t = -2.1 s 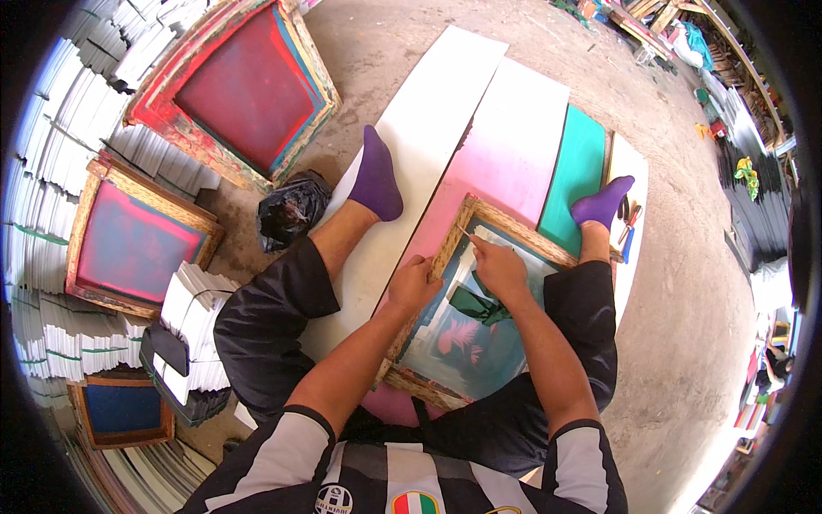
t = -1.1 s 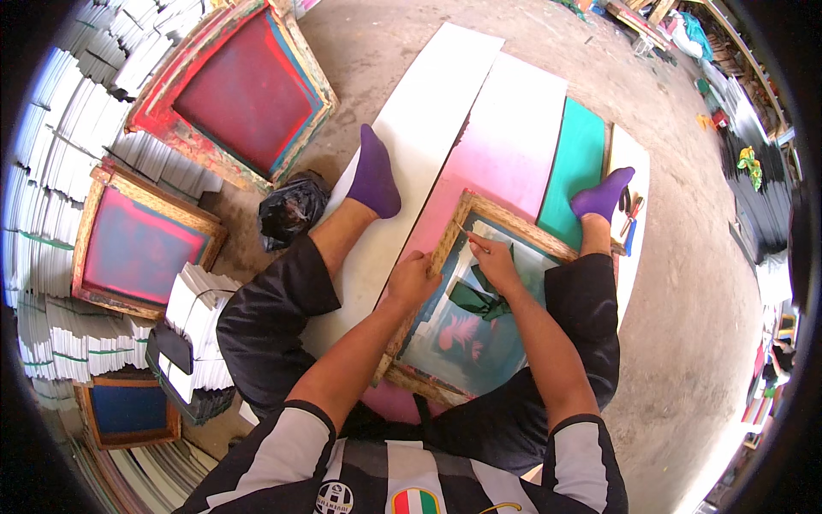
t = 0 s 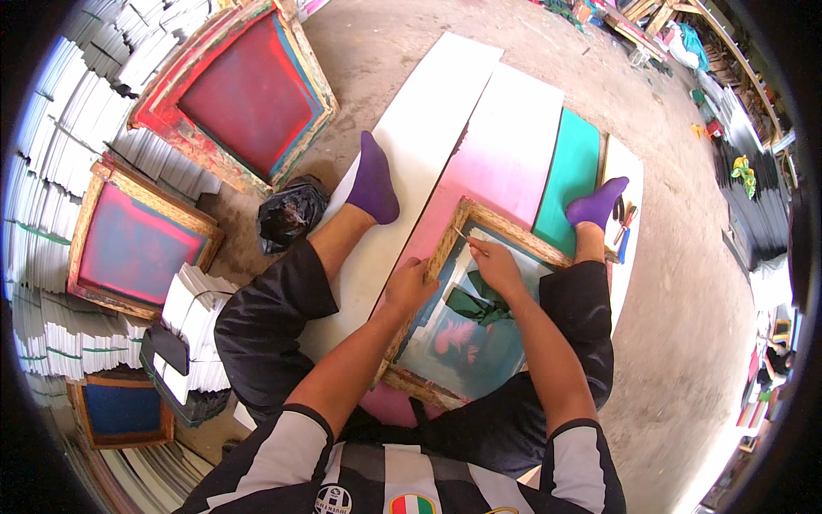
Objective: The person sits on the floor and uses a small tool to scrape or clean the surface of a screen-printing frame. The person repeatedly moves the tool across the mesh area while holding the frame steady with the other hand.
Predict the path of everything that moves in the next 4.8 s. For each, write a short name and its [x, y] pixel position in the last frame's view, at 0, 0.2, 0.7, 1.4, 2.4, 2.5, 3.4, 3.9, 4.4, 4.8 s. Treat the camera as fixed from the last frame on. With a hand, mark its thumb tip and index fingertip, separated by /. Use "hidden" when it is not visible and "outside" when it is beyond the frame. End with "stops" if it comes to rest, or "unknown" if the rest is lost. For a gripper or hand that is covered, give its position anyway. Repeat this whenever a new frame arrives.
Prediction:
left hand: [437, 281]/[428, 262] [439, 280]/[428, 259] [443, 274]/[435, 260] [441, 272]/[432, 262] [449, 263]/[436, 253] stops

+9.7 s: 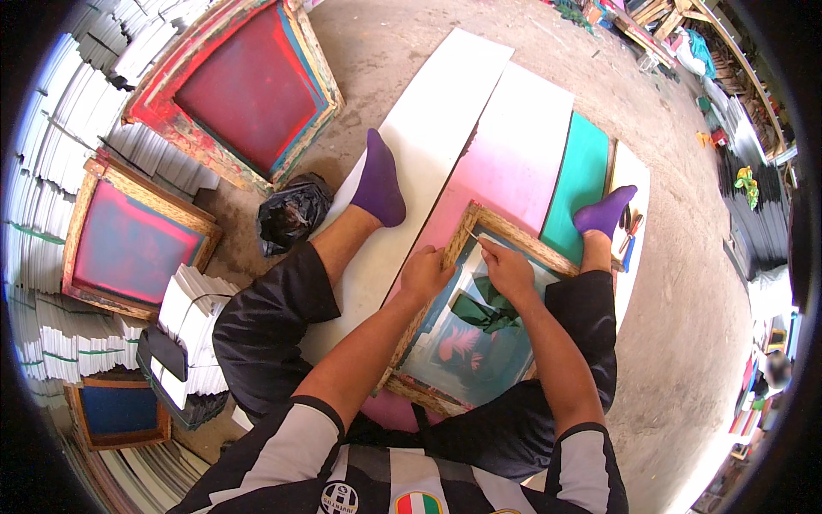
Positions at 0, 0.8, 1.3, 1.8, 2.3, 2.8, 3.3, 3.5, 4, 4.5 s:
left hand: [453, 270]/[444, 257] [452, 270]/[443, 259] [452, 270]/[443, 259] [452, 269]/[442, 257] [453, 269]/[443, 257] [447, 272]/[440, 257] [449, 288]/[440, 269] stops

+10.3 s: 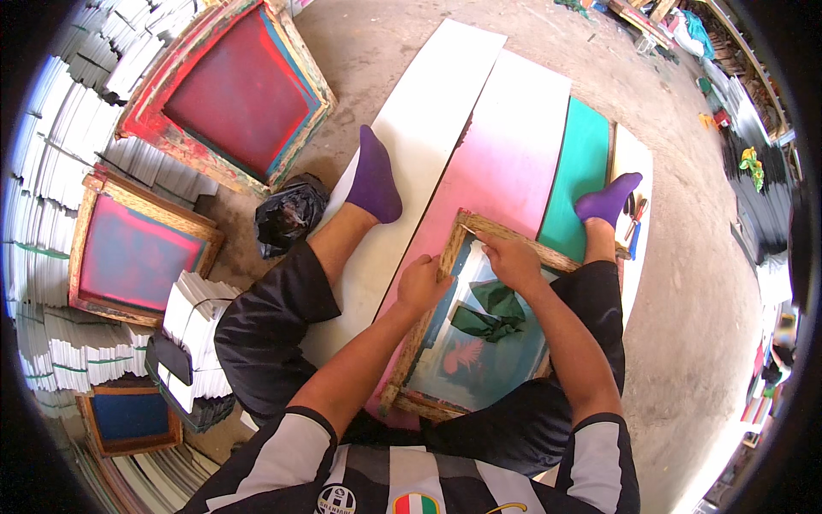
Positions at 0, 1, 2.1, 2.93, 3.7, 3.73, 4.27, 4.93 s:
small screwdriver-like scraping tool: [477, 234] [477, 237] [479, 237] [476, 241] [470, 245] [470, 246] [472, 258] [445, 270]
left hand: [451, 280]/[441, 264] [451, 278]/[443, 259] [451, 278]/[441, 263] [453, 278]/[444, 261] [451, 277]/[442, 259] [452, 278]/[442, 260] [447, 291]/[434, 291] [435, 312]/[415, 301]
right hand: [485, 248]/[480, 235] [481, 247]/[474, 234] [481, 245]/[479, 234] [482, 250]/[474, 233] [475, 251]/[472, 241] [475, 252]/[474, 240] [463, 263]/[477, 245] [444, 283]/[450, 262]

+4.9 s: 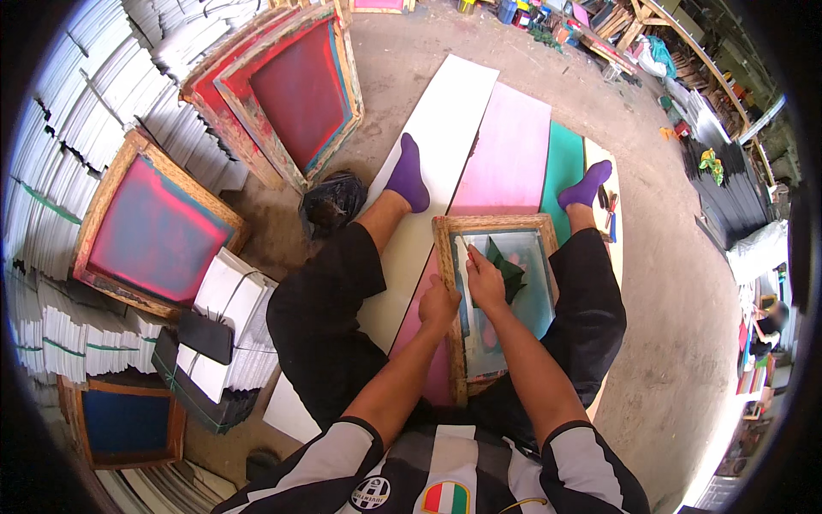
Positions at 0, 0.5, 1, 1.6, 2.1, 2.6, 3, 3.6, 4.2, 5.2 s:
small screwdriver-like scraping tool: [469, 252] [454, 247] [441, 231] [443, 236] [440, 241] [441, 241] [443, 240] [439, 238] [438, 236] [446, 229]
left hand: [458, 294]/[438, 287] [433, 260]/[426, 259] [427, 236]/[430, 224] [425, 244]/[435, 222] [429, 244]/[435, 223] [427, 245]/[438, 222] stops
right hand: [470, 262]/[472, 246] [455, 259]/[456, 246] [448, 251]/[448, 242] [444, 250]/[449, 241] [439, 255]/[446, 250] [438, 241]/[445, 225] [440, 248]/[445, 238] [438, 246]/[439, 238] [427, 257]/[442, 242] [455, 233]/[449, 229]

